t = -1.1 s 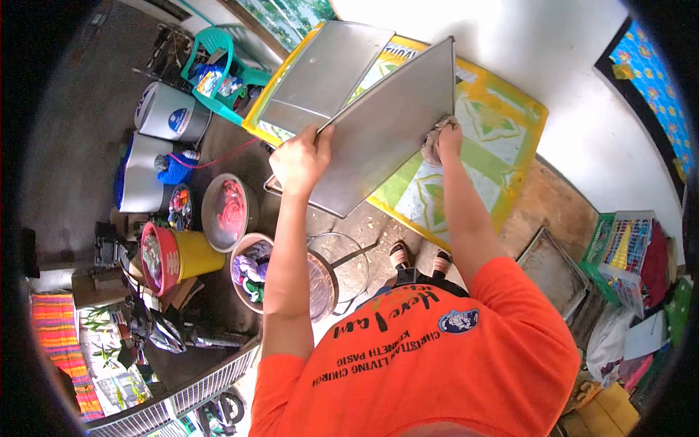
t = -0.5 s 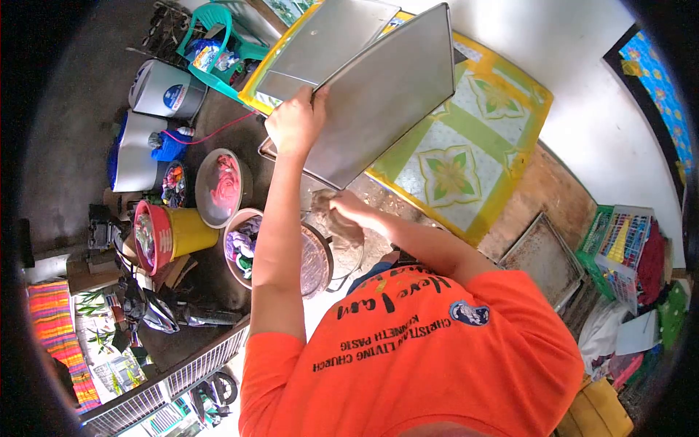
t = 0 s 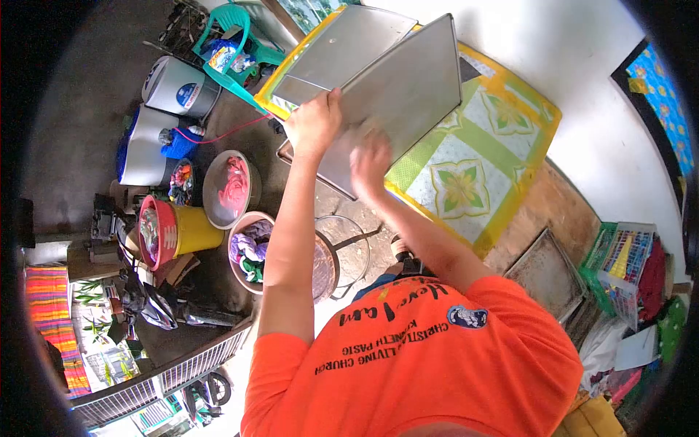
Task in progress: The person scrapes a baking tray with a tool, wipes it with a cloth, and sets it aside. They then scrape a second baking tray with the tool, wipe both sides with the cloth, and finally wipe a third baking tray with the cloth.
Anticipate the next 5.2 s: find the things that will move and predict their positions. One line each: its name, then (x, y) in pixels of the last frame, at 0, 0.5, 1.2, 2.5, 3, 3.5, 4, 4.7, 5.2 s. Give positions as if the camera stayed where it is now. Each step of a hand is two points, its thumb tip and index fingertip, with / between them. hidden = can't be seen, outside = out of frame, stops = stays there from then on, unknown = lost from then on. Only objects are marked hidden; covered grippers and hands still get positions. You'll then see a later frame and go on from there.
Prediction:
metal baking tray: (391, 101) (381, 110) (380, 109) (415, 117) (416, 117) (427, 113) (411, 129) (447, 158) (453, 201)
grey-brown wiping cloth: (366, 133) (431, 66) (362, 137) (331, 168) (369, 135) (290, 144) (468, 95) (549, 134) (547, 192)
left hand: (339, 91)/(328, 100) (342, 97)/(331, 111) (321, 79)/(335, 103) (372, 94)/(359, 107) (337, 69)/(350, 72) (326, 159)/(325, 143) (333, 166)/(331, 162) (347, 188)/(372, 186) (359, 202)/(379, 197)
right hand: (359, 155)/(368, 137) (435, 72)/(443, 56) (360, 148)/(359, 136) (337, 186)/(331, 172) (384, 159)/(384, 133) (319, 146)/(311, 129) (481, 85)/(463, 62) (562, 118)/(555, 101) (550, 178)/(553, 154)

